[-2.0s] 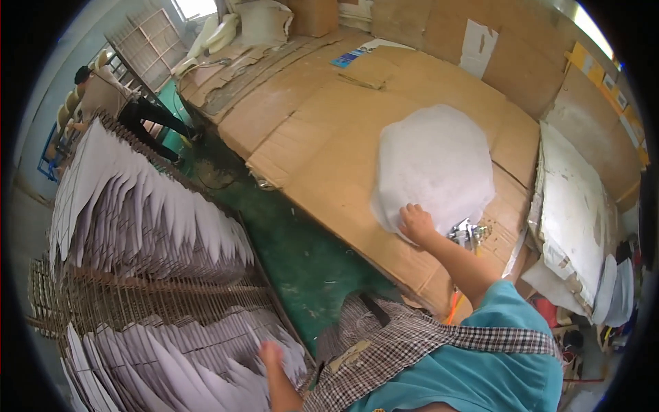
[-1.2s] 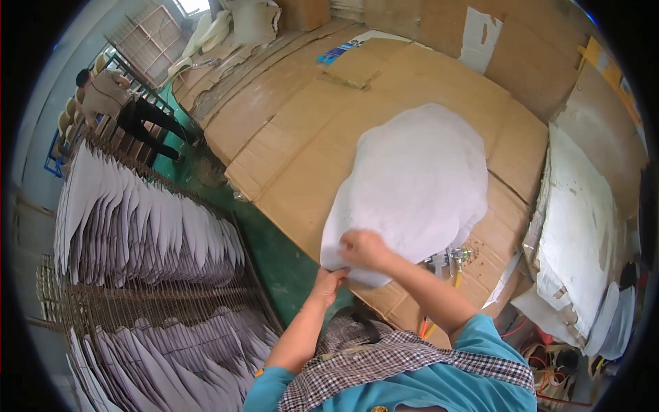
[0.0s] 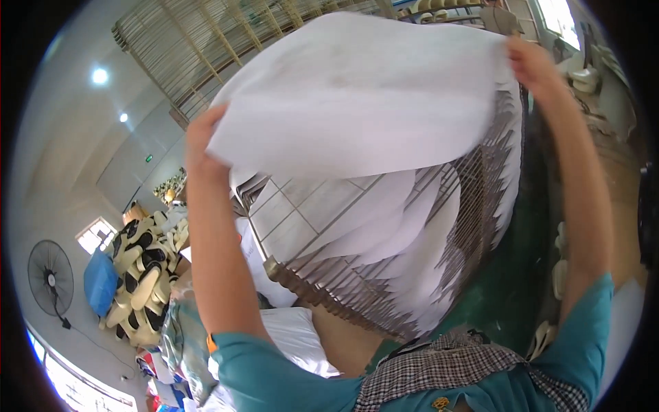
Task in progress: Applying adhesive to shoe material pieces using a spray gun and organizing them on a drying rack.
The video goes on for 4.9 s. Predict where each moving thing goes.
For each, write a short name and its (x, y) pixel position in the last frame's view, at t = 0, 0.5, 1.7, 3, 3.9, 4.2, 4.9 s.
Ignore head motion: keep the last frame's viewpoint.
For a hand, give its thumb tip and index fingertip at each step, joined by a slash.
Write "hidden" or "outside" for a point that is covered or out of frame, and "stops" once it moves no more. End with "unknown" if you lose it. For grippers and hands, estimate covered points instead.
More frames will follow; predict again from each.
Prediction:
white-backed leather sheet: (355, 98) (321, 179) hidden hidden hidden hidden hidden
left hand: (227, 107)/(239, 102) (290, 348)/(287, 345) (594, 347)/(606, 336) (532, 283)/(533, 283) (527, 288)/(527, 288) (563, 281)/(565, 279) (592, 323)/(592, 313)
right hand: (505, 39)/(510, 46) (526, 219)/(526, 221) unknown

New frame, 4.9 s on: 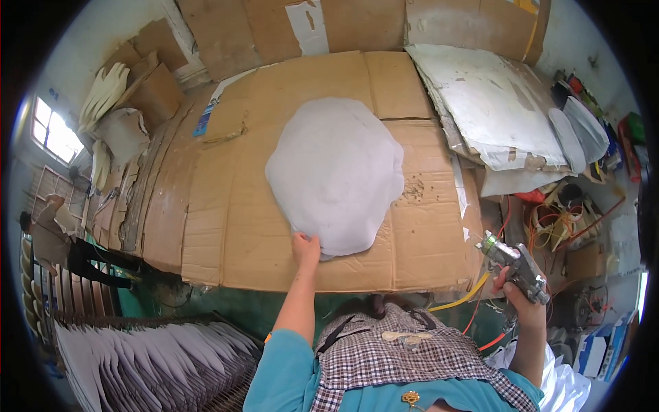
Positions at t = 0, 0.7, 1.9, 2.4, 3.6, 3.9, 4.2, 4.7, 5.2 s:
metal spray gun: (514, 266) (514, 252) (501, 306) (498, 335) (466, 336) (485, 310) (487, 337) (480, 335) (494, 334)
white-backed leather sheet: (334, 175) (332, 175) (205, 250) (172, 332) (187, 337) (186, 337) (190, 330) (197, 326) (188, 329)
left hand: (316, 236)/(304, 236) (329, 242)/(320, 246) (130, 266)/(132, 238) (112, 329)/(111, 303) (132, 330)/(137, 307) (134, 331)/(136, 308) (137, 322)/(139, 299) (138, 318)/(140, 294) (138, 314)/(141, 292)
right hand: (506, 286)/(511, 253) (507, 268)/(509, 237) (488, 322)/(489, 282) (494, 338)/(503, 300) (465, 338)/(473, 299) (485, 309)/(485, 292) (483, 343)/(494, 302) (473, 344)/(482, 303) (491, 336)/(499, 303)

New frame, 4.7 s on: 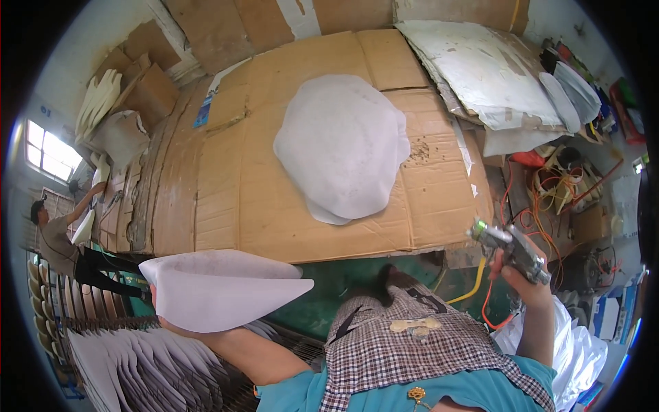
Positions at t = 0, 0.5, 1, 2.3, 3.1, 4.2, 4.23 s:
metal spray gun: (512, 248) (526, 247) (420, 160) (401, 171) stops
white-backed leather sheet: (224, 288) (218, 292) (199, 263) (61, 334) (125, 335) hidden hidden
left hand: (158, 296)/(160, 270) (157, 290)/(161, 266) (123, 248)/(130, 231) unknown
right hand: (502, 273)/(503, 234) (517, 264)/(518, 235) (412, 161)/(416, 144) (168, 323)/(184, 363) (155, 276)/(168, 293) unknown

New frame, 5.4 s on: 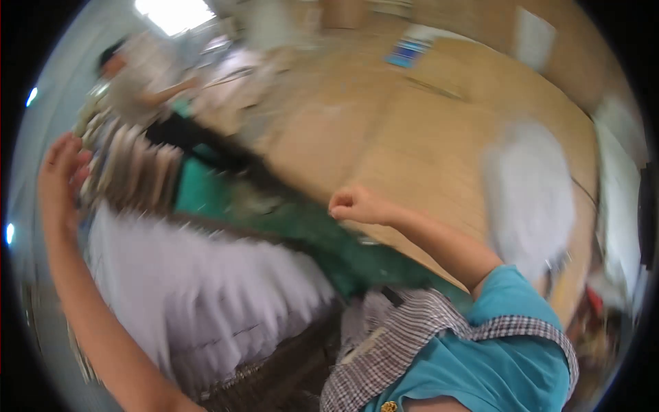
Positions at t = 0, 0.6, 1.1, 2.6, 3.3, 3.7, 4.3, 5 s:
white-backed leather sheet: (528, 196) (531, 207) (498, 227) (108, 318) stops
wire drying rack: (221, 345) (221, 345) (221, 345) (221, 345) (221, 345) (221, 345) outside outside
left hand: (75, 162)/(77, 152) (503, 253)/(494, 254) (457, 257)/(450, 245) (100, 394)/(95, 387) unknown
right hand: (333, 212)/(332, 210) (569, 210)/(570, 207) (547, 186)/(548, 187) (104, 166)/(108, 163) (341, 273)/(341, 275) outside unknown

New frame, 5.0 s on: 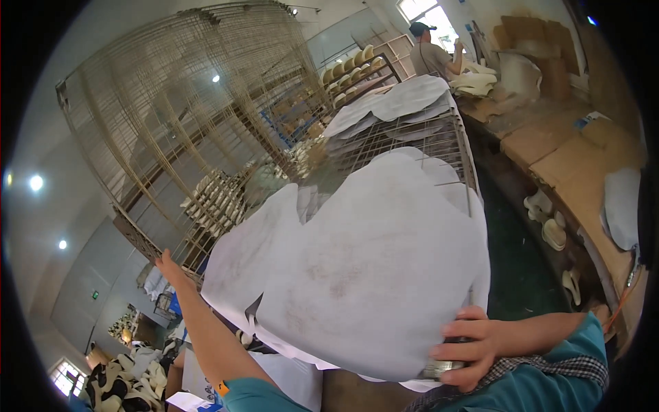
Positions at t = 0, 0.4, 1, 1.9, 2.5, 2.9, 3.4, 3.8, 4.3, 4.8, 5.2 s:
wire drying rack: (329, 185) (528, 128) stops
left hand: (167, 251)/(157, 258) (201, 343)/(186, 343) (495, 300)/(491, 300) (597, 229)/(599, 216) (551, 228)/(549, 219) (551, 231)/(549, 223) (562, 226)/(560, 217) (582, 218)/(582, 211) (608, 232)/(602, 229) (610, 226)/(608, 228) (615, 236)/(612, 237)
right hand: (463, 381)/(440, 376) (518, 288)/(513, 273) (627, 268)/(635, 254) unknown

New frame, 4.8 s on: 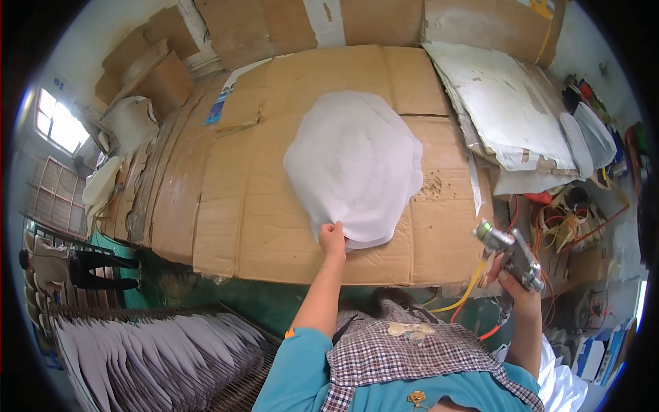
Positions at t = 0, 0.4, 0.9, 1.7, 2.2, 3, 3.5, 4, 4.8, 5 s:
metal spray gun: (512, 253) (514, 260) (516, 286) (504, 308) (515, 312) (519, 295) (519, 316) (507, 342) (506, 318) (500, 267)
white-backed leather sheet: (352, 167) (354, 165) (346, 160) (182, 296) (185, 321) (193, 315) (204, 310) (207, 301) (191, 307) (189, 311)
left hand: (340, 222)/(338, 227) (357, 228)/(353, 228) (344, 204)/(335, 196) (123, 308)/(116, 275) (117, 320)/(111, 292) (123, 319)/(122, 295) (131, 311)/(129, 284) (128, 306)/(131, 288) (130, 300)/(132, 278) (131, 300)/(135, 280)
right hand: (501, 279)/(504, 244) (503, 287)/(508, 250) (509, 306)/(513, 268) (492, 327)/(504, 288) (501, 332)/(515, 294) (505, 314)/(516, 281) (506, 340)/(518, 303) (497, 361)/(510, 325) (494, 335)/(504, 302) (488, 284)/(493, 263)

